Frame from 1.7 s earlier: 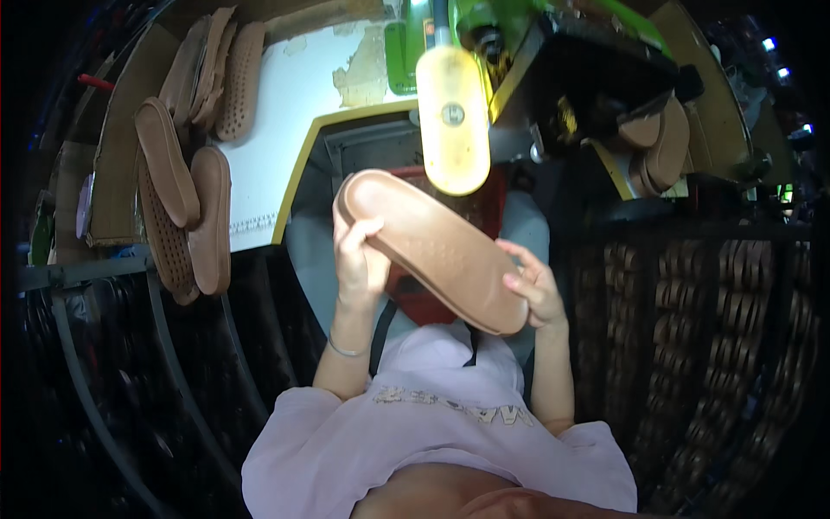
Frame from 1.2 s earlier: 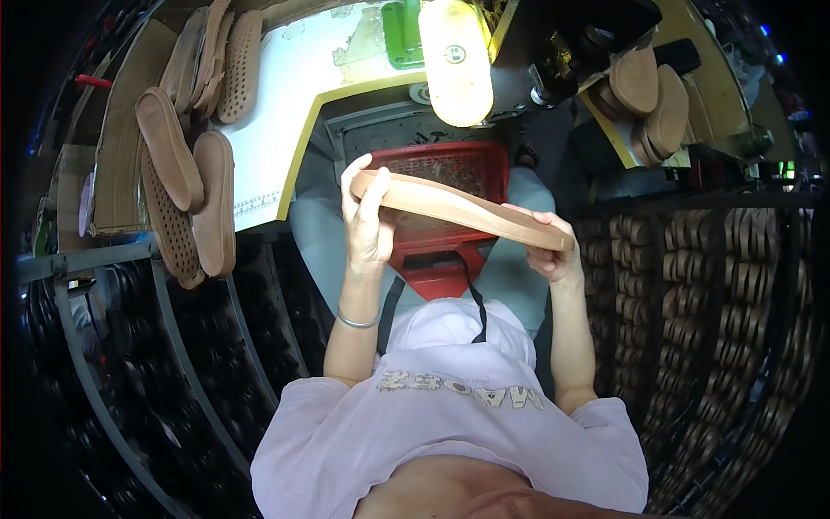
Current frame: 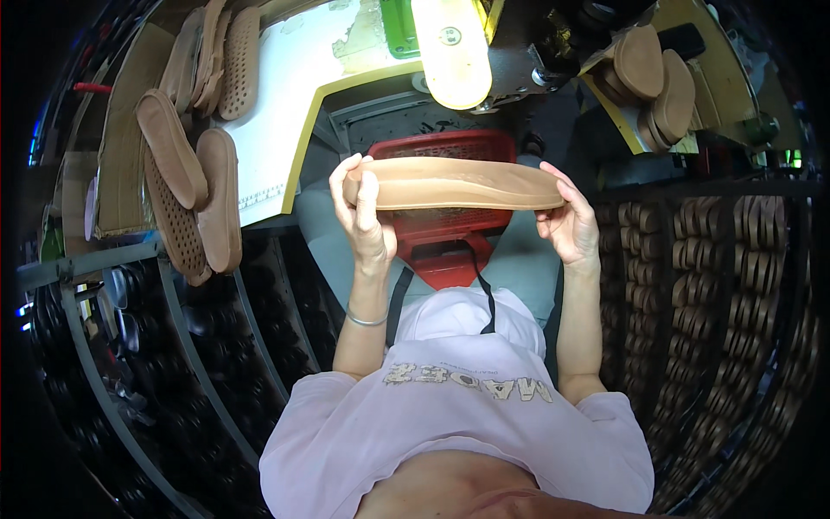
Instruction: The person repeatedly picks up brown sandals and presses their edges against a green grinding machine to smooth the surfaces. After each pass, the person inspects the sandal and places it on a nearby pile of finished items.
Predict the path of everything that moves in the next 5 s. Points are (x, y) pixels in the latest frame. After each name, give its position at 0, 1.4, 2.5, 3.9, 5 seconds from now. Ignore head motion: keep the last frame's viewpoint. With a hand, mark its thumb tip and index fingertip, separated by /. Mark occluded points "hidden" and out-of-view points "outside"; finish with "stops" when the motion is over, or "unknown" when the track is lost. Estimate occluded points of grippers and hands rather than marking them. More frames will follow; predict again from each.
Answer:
brown sandal sole: (456, 184) (548, 187) (499, 168) (669, 64) hidden
brown sandal sole: (219, 201) (219, 201) (219, 201) (219, 186) (459, 197)
left hand: (363, 177)/(356, 159) (474, 172)/(469, 149) (402, 177)/(395, 160) (236, 233)/(201, 218) (404, 203)/(379, 164)
right hand: (564, 183)/(544, 168) (632, 214)/(638, 200) (602, 140)/(604, 122) (690, 145)/(693, 130) (533, 230)/(535, 199)

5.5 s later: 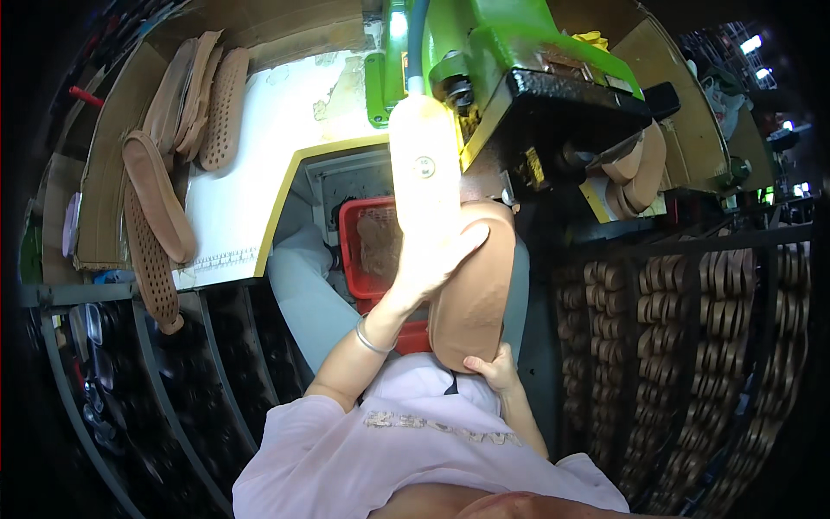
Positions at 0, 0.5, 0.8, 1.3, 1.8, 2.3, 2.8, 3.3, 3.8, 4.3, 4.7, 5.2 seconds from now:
brown sandal sole: (472, 288) (514, 282) (526, 253) (510, 246) (425, 262) (411, 284) (466, 290) (512, 285) (515, 257) (459, 267) (409, 275) (449, 269)
left hand: (477, 235)/(477, 217) (443, 244)/(449, 231) (443, 248)/(444, 230) (430, 252)/(424, 228) (342, 274)/(345, 257) (340, 329)/(342, 307) (469, 237)/(467, 228) (453, 252)/(447, 222) (443, 251)/(438, 224) (385, 262)/(381, 237) (324, 284)/(321, 264) (438, 247)/(425, 226)
right hand: (466, 360)/(467, 345) (575, 326)/(592, 306) (611, 232)/(622, 216) (598, 198)/(608, 185) (535, 219)/(552, 184) (475, 233)/(491, 191) (477, 291)/(496, 255) (557, 337)/(571, 314) (601, 243)/(609, 220) (550, 215)/(559, 190) (483, 236)/(501, 190) (512, 226)/(531, 202)

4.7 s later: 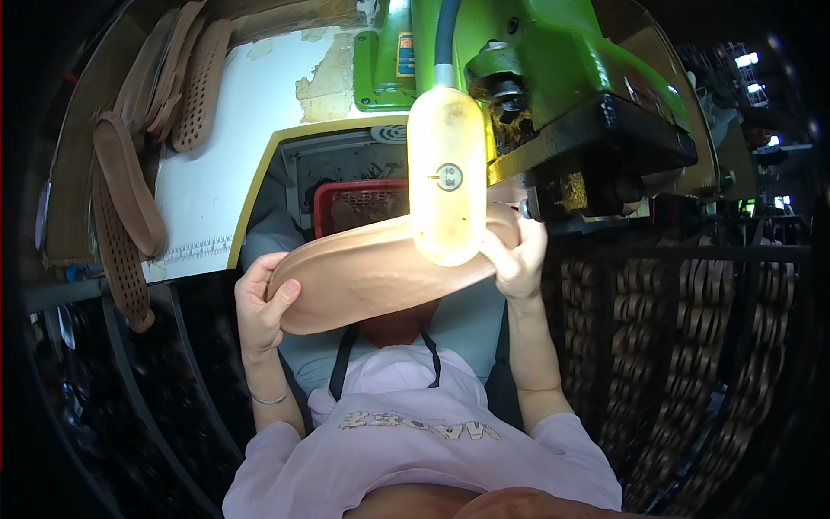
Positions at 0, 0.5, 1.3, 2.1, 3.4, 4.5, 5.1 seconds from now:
brown sandal sole: (389, 270) (429, 262) (409, 285) (421, 282) (627, 173) (640, 158) (646, 170)
brown sandal sole: (128, 184) (128, 184) (128, 184) (128, 184) (128, 184) (131, 182) (159, 184)
left hand: (300, 282)/(297, 259) (426, 247)/(413, 223) (400, 287)/(389, 274) (397, 266)/(387, 246) (315, 264)/(308, 251) (161, 211)/(135, 216) (188, 225)/(158, 227)
right hand: (473, 236)/(493, 187) (504, 226)/(524, 201) (420, 232)/(467, 216) (426, 239)/(464, 226) (660, 128)/(670, 141) (608, 185)/(645, 180) (616, 169)/(594, 176)

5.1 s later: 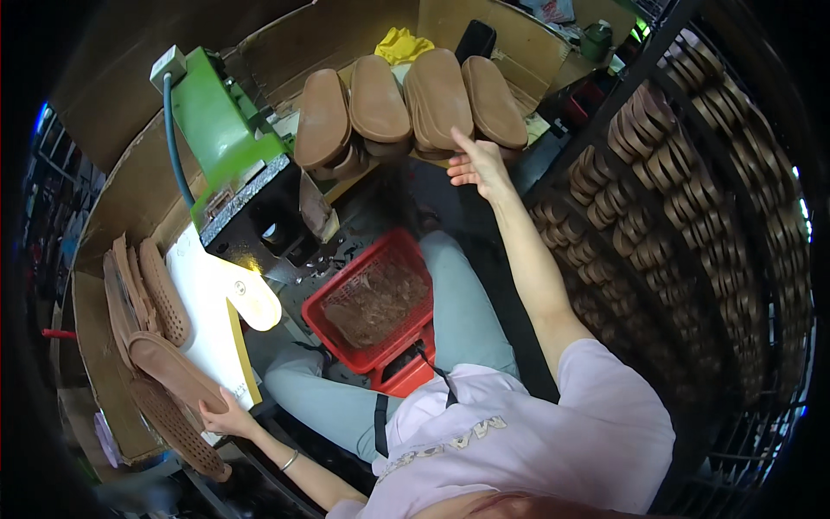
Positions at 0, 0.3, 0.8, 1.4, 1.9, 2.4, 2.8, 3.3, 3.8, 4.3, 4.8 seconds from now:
brown sandal sole: (440, 97) (489, 166) (387, 317) (391, 335) (403, 330) (389, 343) (403, 328) (448, 293) (454, 93) hidden hidden
brown sandal sole: (179, 374) (181, 377) (181, 377) (181, 377) (181, 377) (181, 377) (181, 377) (181, 377) (181, 377) (181, 388) (324, 360)
left hand: (216, 391)/(197, 403) (290, 381)/(272, 375) (375, 311)/(361, 299) (343, 305)/(337, 298) (371, 281)/(364, 279) (340, 308)/(333, 304) (357, 293)/(353, 291) (415, 319)/(388, 294) (268, 370)/(249, 366) (235, 412)/(213, 420) (323, 396)/(280, 360)
right hand: (462, 130)/(460, 148) (578, 181)/(587, 165) (386, 295)/(388, 260) (378, 307)/(376, 277) (403, 285)/(406, 256) (381, 304)/(376, 277) (393, 293)/(392, 265) (452, 257)/(443, 218) (465, 110)/(485, 99) (438, 172)/(451, 159) (414, 310)/(402, 290)

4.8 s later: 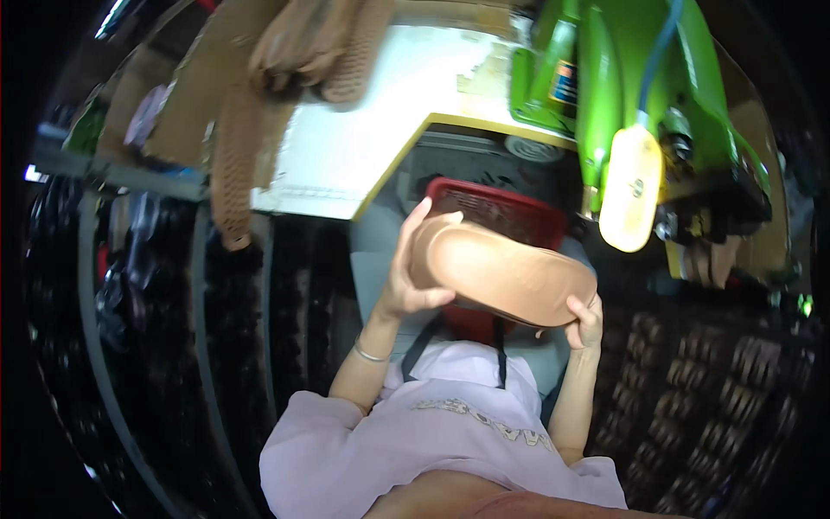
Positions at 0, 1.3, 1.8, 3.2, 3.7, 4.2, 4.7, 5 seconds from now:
brown sandal sole: (503, 272) (634, 290) (583, 259) (600, 302) (607, 273) (536, 254) (595, 266) (568, 260)
left hand: (458, 294)/(448, 221) (565, 256)/(570, 241) (513, 251)/(515, 228) (557, 250)/(558, 229) (533, 243)/(534, 222) (414, 231)/(417, 216) (556, 245)/(549, 228) (548, 228)/(531, 212)
right hand: (567, 301)/(567, 274) (676, 324)/(687, 315) (661, 255)/(674, 239) (590, 370)/(602, 354) (662, 279)/(671, 263) (588, 260)/(606, 227) (649, 259)/(650, 247) (629, 263)/(631, 251)

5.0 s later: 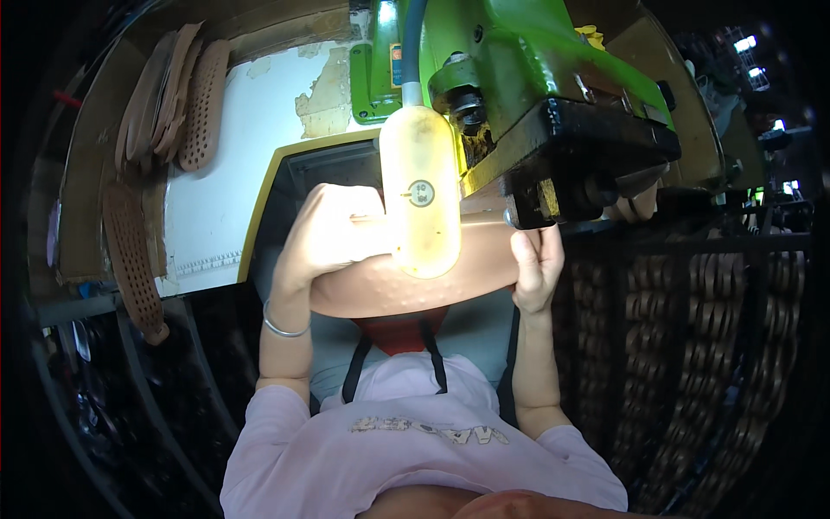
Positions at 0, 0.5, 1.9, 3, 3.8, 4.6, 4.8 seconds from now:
brown sandal sole: (415, 275) (387, 297) (457, 306) (506, 291) (586, 274) (656, 154) (656, 154)
perforated brown sandal sole: (134, 263) (134, 263) (134, 263) (134, 263) (134, 263) (136, 235) (129, 250)
left hand: (397, 238)/(376, 227) (363, 298)/(353, 290) (441, 259)/(434, 235) (447, 258)/(444, 230) (513, 309)/(489, 262) (153, 280)/(125, 271) (152, 294)/(123, 291)
right hand: (518, 234)/(519, 220) (441, 236)/(448, 226) (460, 384)/(459, 362) (562, 341)/(564, 333) (574, 297)/(592, 280) (655, 194)/(666, 193) (633, 210)/(648, 205)

